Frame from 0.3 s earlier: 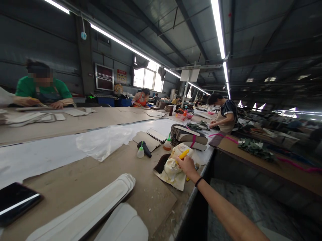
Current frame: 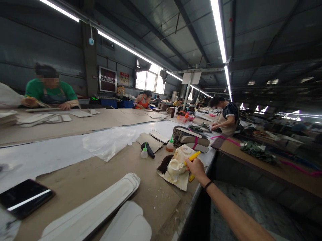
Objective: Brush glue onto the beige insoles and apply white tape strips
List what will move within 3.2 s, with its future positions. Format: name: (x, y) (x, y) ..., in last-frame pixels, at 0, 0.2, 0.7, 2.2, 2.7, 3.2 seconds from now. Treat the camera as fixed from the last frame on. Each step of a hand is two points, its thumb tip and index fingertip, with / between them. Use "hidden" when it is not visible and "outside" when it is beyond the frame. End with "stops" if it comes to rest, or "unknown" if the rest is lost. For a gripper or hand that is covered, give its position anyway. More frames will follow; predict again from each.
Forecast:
yellow-handled glue brush: (192, 159) (180, 162) (159, 197) (136, 226) (140, 218) outside
right hand: (185, 158)/(185, 163) (177, 164)/(177, 165) (149, 195)/(153, 200) (122, 231)/(128, 231) (133, 219)/(134, 221) outside

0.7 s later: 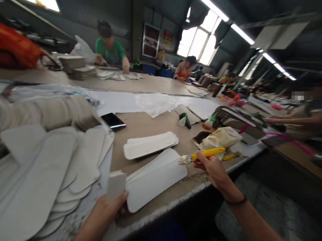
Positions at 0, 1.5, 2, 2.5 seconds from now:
yellow-handled glue brush: (202, 155) (180, 164) (185, 161) (176, 173)
right hand: (195, 150)/(193, 156) (171, 162)/(173, 165) (180, 159)/(179, 161) (167, 171)/(165, 172)

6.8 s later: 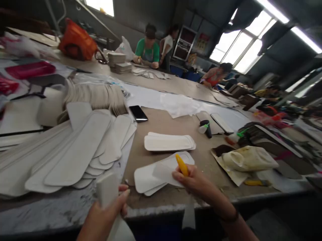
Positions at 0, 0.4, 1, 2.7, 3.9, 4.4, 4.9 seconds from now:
yellow-handled glue brush: (184, 169) (160, 167) (156, 166) (192, 157) (213, 174) (213, 175) (209, 171)
bundle of white tape strips: (109, 201) (123, 197) (126, 191) (125, 180) (120, 186) (121, 182) (123, 178)
beige insole: (162, 172) (162, 172) (162, 172) (158, 176) (163, 182) (162, 182) (163, 178)
white tape strip: (167, 173) (159, 178) (166, 178) (156, 177) (162, 182) (160, 183) (162, 178)
left hand: (128, 187)/(125, 188) (139, 179)/(137, 180) (142, 175)/(138, 186) (140, 180)/(132, 193) (138, 182)/(122, 201) unknown
right hand: (171, 172)/(178, 178) (155, 176)/(159, 179) (154, 173)/(156, 174) (190, 158)/(190, 161) (199, 168)/(202, 175) (200, 168)/(204, 176) (197, 165)/(199, 173)

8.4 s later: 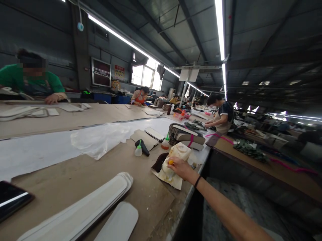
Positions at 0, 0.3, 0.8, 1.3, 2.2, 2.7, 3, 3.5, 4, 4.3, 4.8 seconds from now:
yellow-handled glue brush: (171, 163) (176, 156) (179, 155) (161, 186) outside outside (131, 214) (134, 222) outside (138, 215) (132, 223)
right hand: (169, 166)/(168, 166) (172, 157)/(173, 161) (175, 156)/(175, 158) (150, 188)/(153, 189) outside outside (122, 214)/(128, 214) (126, 220)/(125, 224) outside (129, 217)/(131, 217) (123, 225)/(123, 226)

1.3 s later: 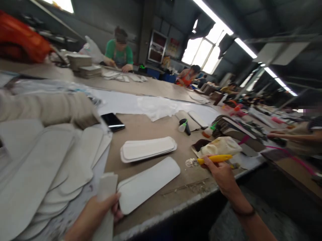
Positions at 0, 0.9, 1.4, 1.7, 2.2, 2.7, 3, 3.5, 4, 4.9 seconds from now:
yellow-handled glue brush: (209, 160) (150, 180) (163, 173) (181, 165) (186, 170) (159, 192) (186, 168) (189, 168) (158, 177) (189, 162)
bundle of white tape strips: (106, 197) (99, 220) (102, 213) (104, 207) (106, 205) (104, 207) (105, 206) (96, 219) (93, 231) (102, 221)
left hand: (126, 191)/(117, 214) (123, 196)/(115, 217) (123, 196)/(117, 218) (122, 195)/(117, 218) (122, 195)/(114, 217) (123, 197)/(115, 218) (122, 196)/(116, 219) (120, 193)/(119, 201) (117, 207)/(116, 215) (123, 202)/(118, 216)
right hand: (201, 156)/(199, 159) (142, 176)/(146, 178) (156, 169)/(158, 173) (176, 161)/(177, 164) (180, 166)/(178, 167) (153, 191)/(150, 192) (180, 166)/(180, 167) (182, 166)/(180, 167) (153, 171)/(149, 178) (185, 159)/(181, 162)

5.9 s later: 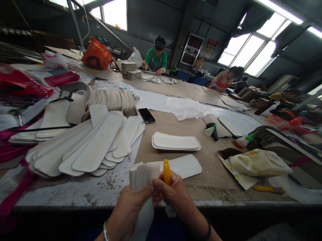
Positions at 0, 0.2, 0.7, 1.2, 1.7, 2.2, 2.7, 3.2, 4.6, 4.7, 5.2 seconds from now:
yellow-handled glue brush: (168, 179) (171, 178) (193, 174) (177, 165) (165, 166) (156, 168) (168, 172) (195, 163) (215, 164) (215, 163) (215, 166)
bundle of white tape strips: (143, 190) (147, 189) (140, 194) (135, 182) (136, 178) (137, 179) (140, 180) (142, 175) (136, 178) (133, 178) (129, 181)
white tape strip: hidden (158, 176) (170, 195) (183, 184) (176, 181) (173, 181) (168, 176) (170, 173) (174, 172) (173, 171) (170, 169)
left hand: (160, 181)/(159, 183) (163, 182)/(160, 186) (156, 188)/(152, 199) (150, 175)/(147, 183) (153, 171)/(149, 180) (151, 173)/(146, 182) (153, 173)/(147, 189) (155, 174)/(145, 191) (152, 173)/(144, 178) (149, 171)/(142, 176) (146, 172)/(139, 177)
right hand: (152, 176)/(158, 181) (158, 173)/(161, 178) (183, 162)/(186, 167) (176, 173)/(181, 175) (159, 172)/(164, 175) (156, 173)/(158, 171) (170, 177)/(173, 176) (193, 166)/(194, 166) (202, 160)/(205, 167) (202, 159)/(207, 167) (200, 159)/(204, 167)

